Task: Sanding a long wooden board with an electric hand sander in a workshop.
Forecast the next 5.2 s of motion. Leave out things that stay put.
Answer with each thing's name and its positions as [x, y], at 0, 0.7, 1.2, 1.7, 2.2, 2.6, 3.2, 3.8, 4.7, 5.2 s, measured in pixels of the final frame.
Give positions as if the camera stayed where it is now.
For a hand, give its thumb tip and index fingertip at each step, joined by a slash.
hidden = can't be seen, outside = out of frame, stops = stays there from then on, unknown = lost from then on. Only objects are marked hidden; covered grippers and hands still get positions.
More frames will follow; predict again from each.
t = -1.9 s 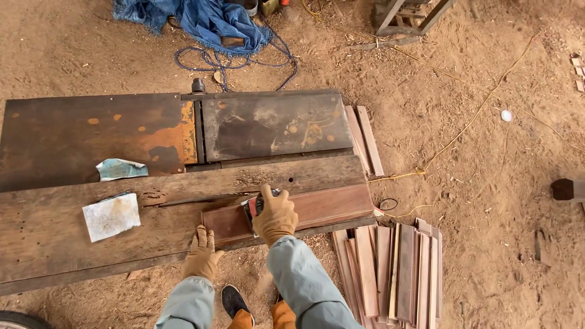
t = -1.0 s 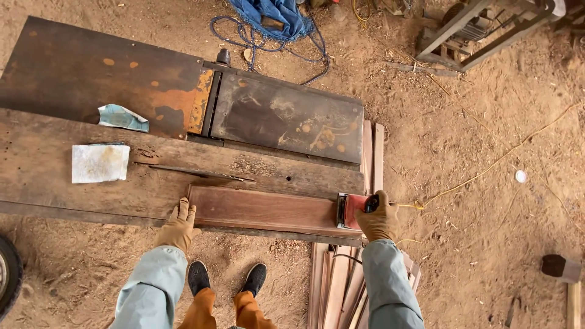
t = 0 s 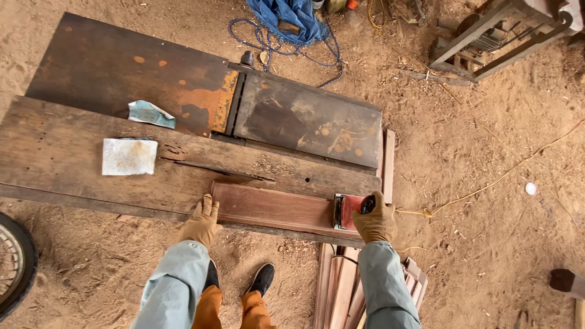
red electric hand sander: [350, 212] [298, 219] [259, 224] [223, 220] [228, 221] [271, 223] [323, 224] [361, 226] [361, 230] [334, 228]
left hand: [220, 227]/[215, 202] [209, 233]/[211, 208] [212, 234]/[207, 207] [205, 234]/[201, 207] [207, 235]/[201, 207] [205, 231]/[202, 204] stops
right hand: [354, 212]/[371, 195] [306, 213]/[319, 193] [263, 212]/[280, 191] [223, 207]/[248, 189] [230, 210]/[249, 191] [270, 214]/[291, 193] [331, 218]/[346, 200] [374, 220]/[385, 208] [371, 224]/[390, 210] [342, 223]/[359, 205]

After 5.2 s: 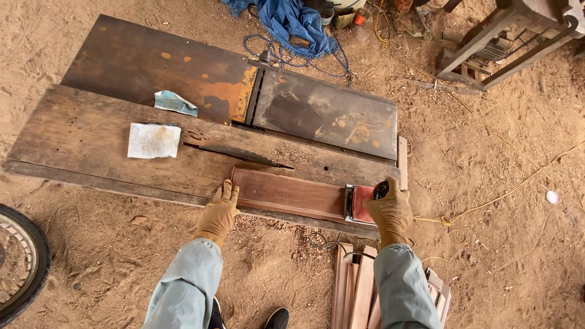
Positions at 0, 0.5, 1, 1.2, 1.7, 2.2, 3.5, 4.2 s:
red electric hand sander: [362, 204] [320, 195] [272, 192] [262, 190] [233, 187] [216, 183] [332, 189] [382, 196]
left hand: [240, 211]/[235, 185] [233, 207]/[235, 185] [236, 212]/[234, 186] [228, 207]/[222, 198] [223, 208]/[218, 208] [221, 205]/[218, 210] [257, 207]/[249, 182] [299, 230]/[277, 177]
right hand: [370, 198]/[385, 181] [327, 187]/[343, 168] [278, 186]/[294, 162] [266, 183]/[283, 160] [236, 181]/[256, 155] [218, 173]/[238, 152] [339, 181]/[353, 163] [390, 191]/[401, 179]

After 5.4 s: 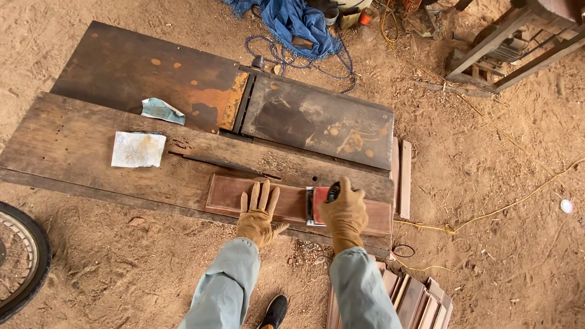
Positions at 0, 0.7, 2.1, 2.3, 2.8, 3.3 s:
red electric hand sander: [321, 205] [377, 211] [349, 205] [369, 209] [366, 210] [315, 202]
right hand: [324, 201]/[338, 182] [389, 205]/[400, 197] [358, 203]/[370, 186] [379, 202]/[390, 190] [375, 204]/[388, 191] [320, 197]/[333, 179]

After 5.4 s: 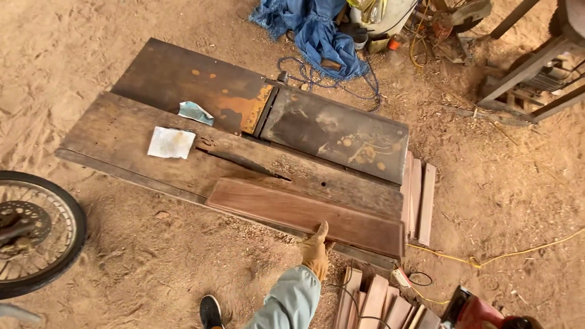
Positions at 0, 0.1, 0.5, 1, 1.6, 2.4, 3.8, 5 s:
red electric hand sander: hidden [470, 308] [410, 255] [343, 215] [332, 210] [252, 191] [341, 214] [327, 213]
long reddish wooden board: [306, 215] [309, 210] [300, 212] [290, 206] stops
left hand: [324, 223]/[324, 225] [326, 225]/[331, 233] [276, 217]/[273, 179] [255, 222]/[256, 181] [246, 222]/[249, 180] [241, 215]/[250, 180] stops

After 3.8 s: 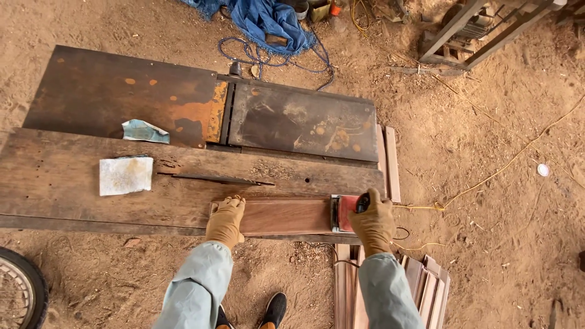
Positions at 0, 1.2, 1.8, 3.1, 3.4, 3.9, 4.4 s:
red electric hand sander: [347, 213] [334, 215] [272, 217] [323, 219] [278, 215] [291, 214] [376, 213]
right hand: [353, 210]/[366, 191] [342, 211]/[354, 193] [271, 211]/[284, 194] [329, 212]/[341, 196] [275, 202]/[292, 189] [289, 204]/[305, 193] [384, 206]/[395, 195]

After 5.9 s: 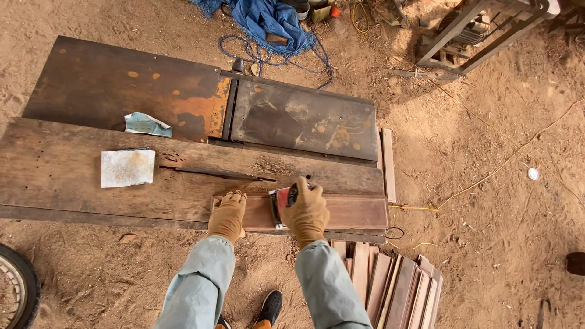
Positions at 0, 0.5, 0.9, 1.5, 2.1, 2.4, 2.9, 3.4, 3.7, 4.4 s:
red electric hand sander: [284, 206] [306, 207] [364, 210] [384, 209] [347, 210] [307, 210] [269, 213] [337, 211] [379, 211] [368, 208]
right hand: [284, 196]/[297, 185] [310, 203]/[320, 189] [372, 204]/[382, 191] [389, 206]/[402, 189] [351, 207]/[365, 185] [313, 205]/[322, 187] [271, 207]/[280, 185] [346, 202]/[355, 191] [389, 207]/[400, 193] [374, 204]/[387, 188]

